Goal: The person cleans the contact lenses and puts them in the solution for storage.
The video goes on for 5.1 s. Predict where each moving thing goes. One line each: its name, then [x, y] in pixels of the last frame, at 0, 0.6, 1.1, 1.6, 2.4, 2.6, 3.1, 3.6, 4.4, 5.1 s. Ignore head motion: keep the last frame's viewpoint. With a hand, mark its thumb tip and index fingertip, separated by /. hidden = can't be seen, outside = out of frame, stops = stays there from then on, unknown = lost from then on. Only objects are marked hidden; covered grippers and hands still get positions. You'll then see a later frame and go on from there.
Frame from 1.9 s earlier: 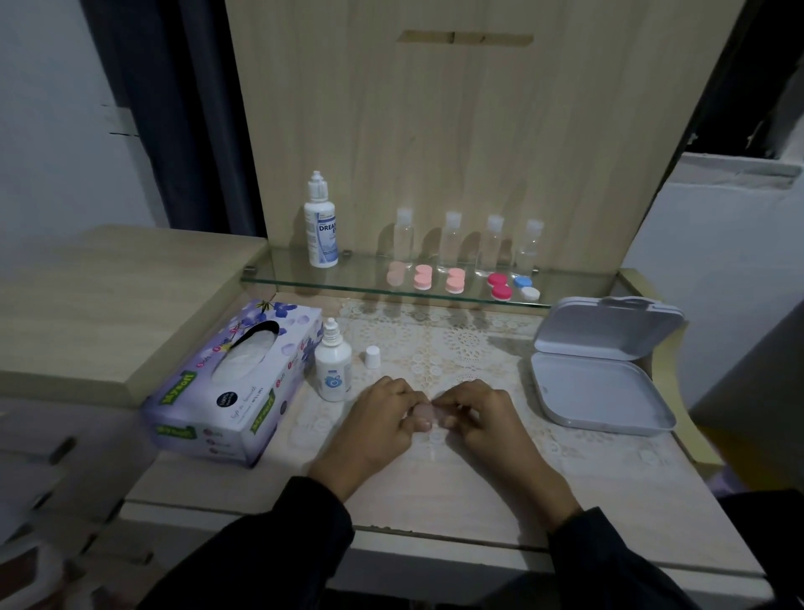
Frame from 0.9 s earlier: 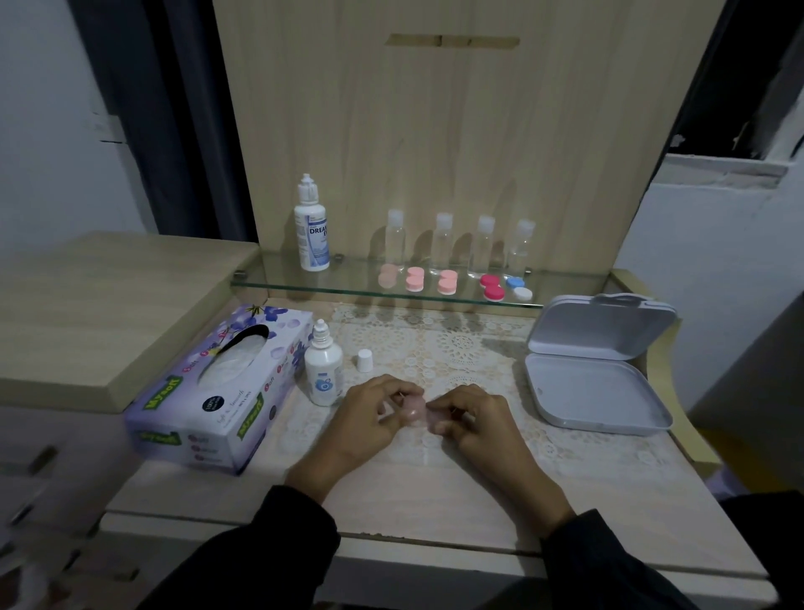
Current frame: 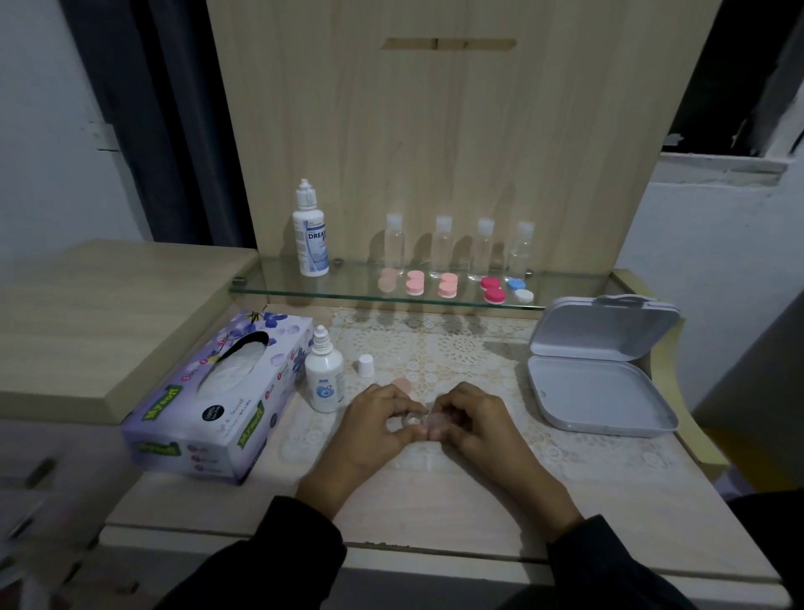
clear contact lens case base: [426, 421] [425, 420] [425, 421] [426, 420] [587, 365] [589, 376] [470, 398] [431, 420] [431, 423] [435, 429]
pale pink lens case cap: [438, 420] [439, 419] [439, 416] [444, 391] stops
white tissue: [234, 367] [234, 367] [234, 367] [234, 367] [234, 367] [234, 367] [234, 367] [239, 351] [246, 326] [424, 392]
left hand: [430, 428]/[428, 410] [433, 431]/[429, 406] [430, 430]/[428, 406] [433, 429]/[429, 406] [426, 432]/[383, 376] [428, 433]/[384, 376] [426, 429]/[385, 376] [235, 353]/[270, 342] [217, 296]/[212, 296] [427, 422]/[424, 415]
right hand: [429, 432]/[430, 415] [441, 431]/[430, 414] [435, 430]/[431, 399] [436, 407]/[439, 374] [584, 380]/[597, 361] [597, 392]/[597, 367] [469, 407]/[477, 394] [432, 435]/[437, 406] stops

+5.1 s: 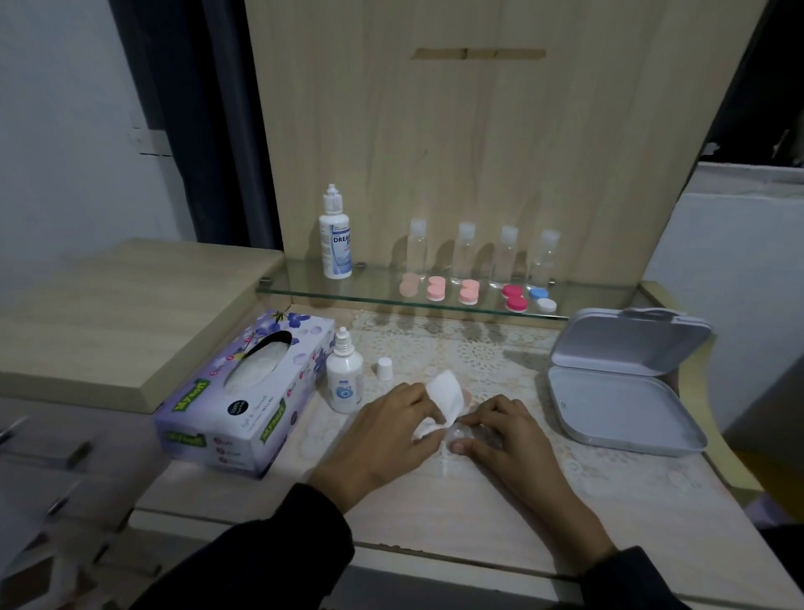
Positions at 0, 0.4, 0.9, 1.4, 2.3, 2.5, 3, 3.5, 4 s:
clear contact lens case base: [452, 435] [452, 433] [449, 432] [447, 432] [443, 428] [441, 427] [441, 426] [441, 425] [423, 404]
white tissue: [442, 397] [449, 407] [445, 401] [438, 406] [454, 423] [457, 412] [463, 448] [468, 445] [441, 387]
left hand: [444, 428]/[441, 421] [442, 441]/[436, 429] [437, 414]/[438, 414] [431, 429]/[432, 421] [449, 433]/[448, 410] [449, 435]/[448, 413] [447, 434]/[447, 412] [438, 424]/[445, 415] [421, 399]/[434, 396]
right hand: [451, 441]/[454, 418] [449, 441]/[454, 419] [448, 442]/[454, 421] [447, 440]/[453, 419] [464, 425]/[455, 427] [450, 441]/[455, 443] [457, 435]/[464, 440] [464, 426]/[466, 434] [431, 416]/[427, 413]

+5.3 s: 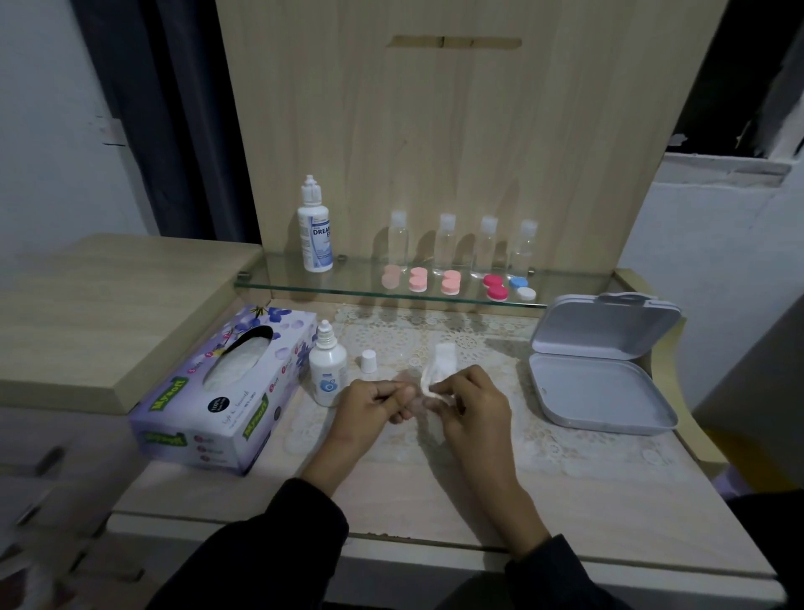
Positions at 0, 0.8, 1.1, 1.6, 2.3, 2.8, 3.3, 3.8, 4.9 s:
white tissue: [438, 370] [457, 405] [358, 419] [60, 526] outside outside hidden hidden hidden
small white solution bottle: [328, 369] [328, 369] [328, 369] [328, 369] [328, 369] [328, 369] [328, 369] [328, 369] [350, 369]
left hand: [406, 391]/[415, 382] [405, 411]/[412, 388] [324, 431]/[336, 415] outside/[18, 496] outside outside [184, 461]/[206, 448] [413, 418]/[414, 383] [362, 383]/[352, 346]
right hand: [430, 402]/[434, 396] [455, 390]/[454, 390] [362, 396]/[359, 394] [89, 492]/[93, 486] outside outside [235, 441]/[224, 446] [434, 419]/[435, 390] [436, 416]/[436, 397]

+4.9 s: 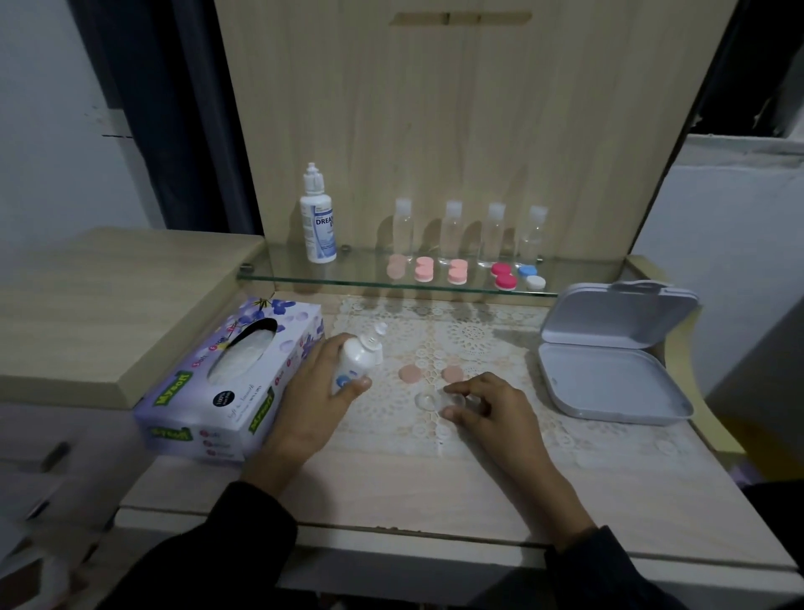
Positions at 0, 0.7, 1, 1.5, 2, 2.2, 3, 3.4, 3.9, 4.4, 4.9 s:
pale pink lens case cap: [411, 374] [411, 374] [411, 374] [411, 374] [411, 374] [411, 374] [411, 374] [411, 374] [411, 374] [415, 373] [425, 396]
small white solution bottle: [357, 361] [382, 388] [388, 386] [390, 387] [406, 384] [410, 386] [413, 384] [357, 354] [340, 353] stops
left hand: [368, 375]/[358, 337] [378, 396]/[394, 354] [379, 388]/[391, 361] [374, 387]/[385, 367] [396, 393]/[413, 354] [400, 391]/[421, 356] [402, 385]/[416, 359] [375, 367]/[356, 336] [357, 382]/[328, 338] [405, 376]/[427, 359] [437, 399]/[439, 383]
right hand: [444, 408]/[444, 388] [442, 405]/[442, 388] [442, 404]/[442, 386] [442, 405]/[442, 388] [442, 407]/[447, 378] [443, 408]/[450, 370] [443, 407]/[450, 372] [443, 405]/[449, 382] [443, 406]/[446, 390] stops

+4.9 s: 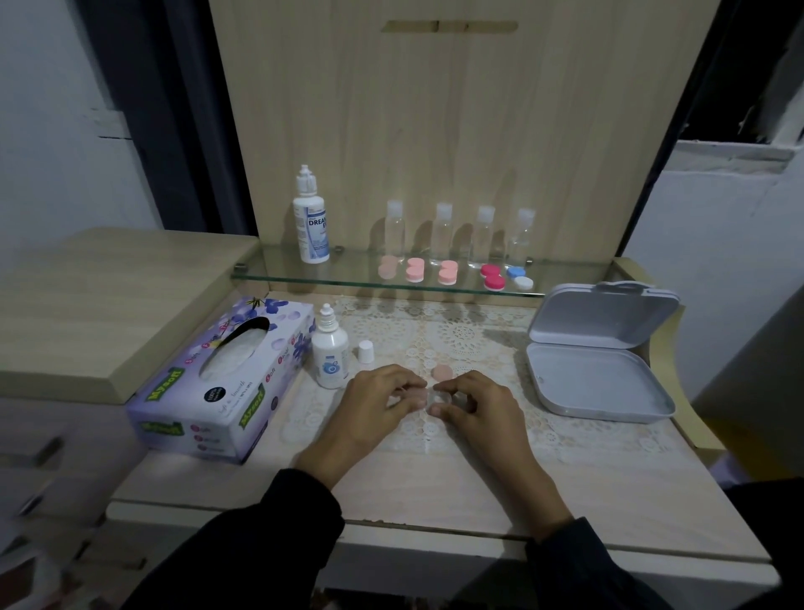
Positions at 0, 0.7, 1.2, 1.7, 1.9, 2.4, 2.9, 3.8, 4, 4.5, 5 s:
pale pink lens case cap: [413, 394] [417, 396] [415, 397] [415, 398] [414, 396] [415, 395] [415, 396] [414, 400] [413, 396] [414, 397] [427, 373]
pale pink lens case cap: [442, 372] [442, 372] [442, 372] [442, 372] [439, 374] [436, 386] [437, 396] [439, 396] [436, 401] [437, 400] [442, 386]
left hand: [425, 397]/[427, 382] [426, 404]/[423, 383] [433, 407]/[421, 374] [420, 403]/[427, 381] [420, 404]/[424, 382] [421, 404]/[423, 382] [421, 404]/[423, 382] [419, 406]/[423, 382] [418, 407]/[423, 382] [416, 403]/[423, 380] [409, 392]/[400, 358]
right hand: [430, 404]/[431, 387] [430, 403]/[430, 386] [429, 401]/[430, 386] [429, 402]/[431, 384] [444, 384]/[438, 375] [456, 391]/[437, 378] [452, 403]/[435, 385] [425, 413]/[456, 402] [426, 413]/[427, 388] [424, 414]/[431, 393] [435, 393]/[444, 384]

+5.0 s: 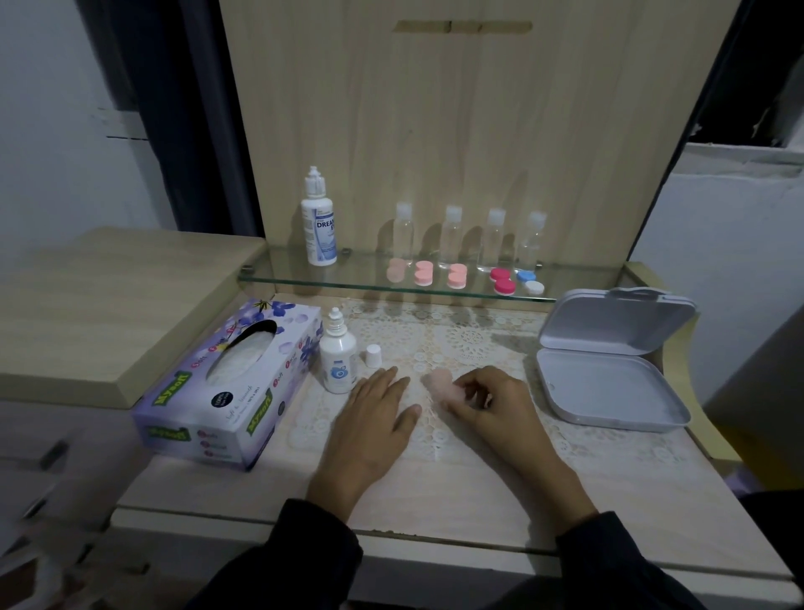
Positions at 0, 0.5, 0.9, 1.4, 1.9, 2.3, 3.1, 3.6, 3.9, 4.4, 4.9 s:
clear contact lens case base: [443, 390] [482, 277] stops
pale pink lens case cap: [437, 379] [480, 270] stops
pale pink lens case cap: [452, 392] [483, 280] stops
white contact lens case base: [502, 284] [501, 281] [500, 279] [478, 315] [438, 406] stops
hot pink lens case cap: [500, 274] [498, 273] [497, 272] [468, 304] [424, 401] [423, 400] [424, 401] [412, 378] stops
hot pink lens case cap: [505, 285] [504, 283] [503, 281] [486, 322] [451, 401] stops
left hand: [418, 397]/[408, 362] [417, 396]/[408, 360] [416, 396]/[408, 361] [417, 397]/[408, 361] [433, 403]/[437, 383] [445, 409]/[419, 392] [434, 411]/[440, 377] [424, 386]/[426, 368] [431, 387]/[428, 371] [442, 416]/[436, 393] [440, 419]/[437, 391]
right hand: [444, 399]/[454, 390] [480, 283]/[495, 289] [487, 287]/[504, 274] [481, 317]/[476, 311] [457, 413]/[435, 394] [453, 417]/[436, 396] [457, 414]/[435, 395] [459, 414]/[436, 397] [457, 415]/[435, 396] [439, 418]/[445, 390] [442, 418]/[441, 402]

